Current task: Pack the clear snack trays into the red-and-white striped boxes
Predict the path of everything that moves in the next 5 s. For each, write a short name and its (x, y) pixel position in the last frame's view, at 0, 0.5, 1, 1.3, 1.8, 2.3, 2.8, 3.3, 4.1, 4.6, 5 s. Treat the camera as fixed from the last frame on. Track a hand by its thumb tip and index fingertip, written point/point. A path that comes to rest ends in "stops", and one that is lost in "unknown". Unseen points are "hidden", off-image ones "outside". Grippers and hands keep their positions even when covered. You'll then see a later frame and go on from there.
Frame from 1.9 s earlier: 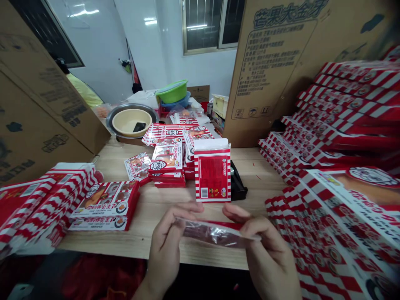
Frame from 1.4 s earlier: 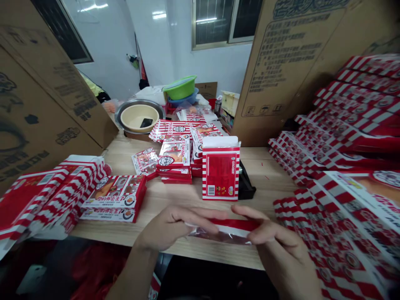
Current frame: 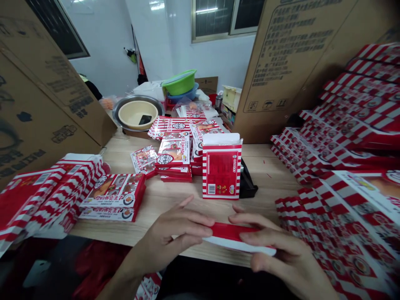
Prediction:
red-and-white striped snack box: (230, 237) (224, 231) (225, 229) (224, 227) (220, 235) (212, 231) (216, 233) (218, 238) (215, 227) (216, 229) (219, 230)
clear snack tray: hidden (226, 241) (231, 236) (224, 226) hidden hidden hidden hidden hidden hidden hidden
left hand: (200, 239)/(212, 235) (214, 258)/(222, 253) (227, 249)/(228, 237) (179, 216)/(185, 197) (190, 216)/(196, 231) (192, 230)/(206, 220) (193, 233)/(203, 226) (193, 234)/(204, 228) (192, 233)/(203, 228) (203, 237)/(208, 228) (201, 233)/(209, 231)
right hand: (244, 257)/(238, 239) (238, 253)/(241, 218) (237, 255)/(237, 223) (262, 250)/(244, 221) (251, 259)/(235, 264) (235, 240)/(228, 232) (235, 247)/(227, 238) (238, 262)/(226, 236) (236, 248)/(225, 234) (233, 252)/(224, 237) (241, 249)/(240, 240)

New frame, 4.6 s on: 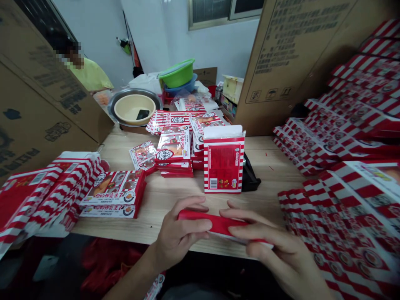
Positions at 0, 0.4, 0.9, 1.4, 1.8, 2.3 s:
red-and-white striped snack box: (220, 227) (223, 228) (225, 225) (235, 233) (241, 234) (242, 229)
left hand: (207, 235)/(212, 226) (204, 231)/(212, 229) (204, 229)/(214, 232) (209, 243)/(210, 236) (205, 250)/(217, 240) (207, 233)/(217, 230)
right hand: (240, 251)/(229, 235) (246, 246)/(246, 238) (245, 244)/(242, 242) (277, 189)/(271, 183) (252, 175)/(252, 178) (251, 186)/(253, 191)

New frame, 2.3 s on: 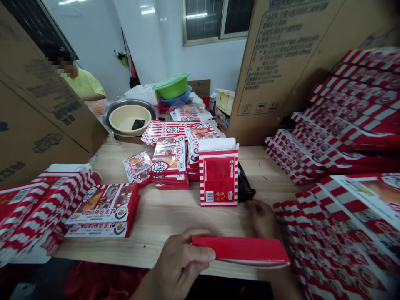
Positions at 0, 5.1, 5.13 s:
red-and-white striped snack box: (240, 251) (207, 140) (207, 140)
red-and-white striped snack box: (219, 175) (218, 226) (219, 226)
left hand: (204, 256)/(215, 253) (214, 250)/(226, 232) (213, 249)/(226, 232)

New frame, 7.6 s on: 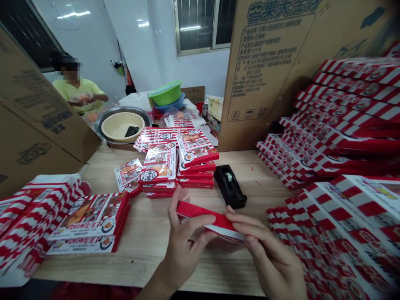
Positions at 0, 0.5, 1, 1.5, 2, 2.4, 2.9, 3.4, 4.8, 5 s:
red-and-white striped snack box: (211, 223) (225, 238) (219, 235) (219, 242) (213, 257) (186, 244) (183, 238) (187, 240) (195, 240) (196, 238)
strip of clear tape: hidden hidden hidden hidden hidden (242, 204) (243, 206) (238, 208) (206, 289) (206, 283)
left hand: (207, 227)/(211, 221) (202, 230)/(208, 227) (203, 241)/(208, 236) (205, 246)/(211, 242) (200, 243)/(205, 239) (168, 230)/(172, 222) (166, 232)/(169, 224) (170, 237)/(174, 231) (202, 280)/(201, 258) (192, 267)/(202, 264)
right hand: (244, 235)/(231, 227) (251, 203)/(243, 194) unknown

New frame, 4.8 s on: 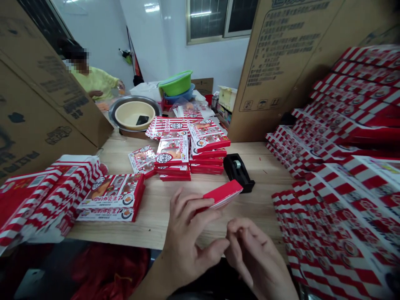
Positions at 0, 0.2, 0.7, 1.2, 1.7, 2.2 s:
strip of clear tape: (228, 233) (227, 231) (232, 224) (227, 230) (240, 227) (224, 207)
left hand: (222, 231)/(222, 215) (213, 222)/(222, 219) (217, 227)/(222, 220) (208, 212)/(216, 214) (207, 204)/(214, 203) (211, 211)/(216, 210)
right hand: (243, 227)/(228, 230) (235, 239)/(218, 237) (241, 231)/(224, 232) (232, 239)/(222, 251) (246, 233)/(241, 237) (229, 204)/(225, 217)

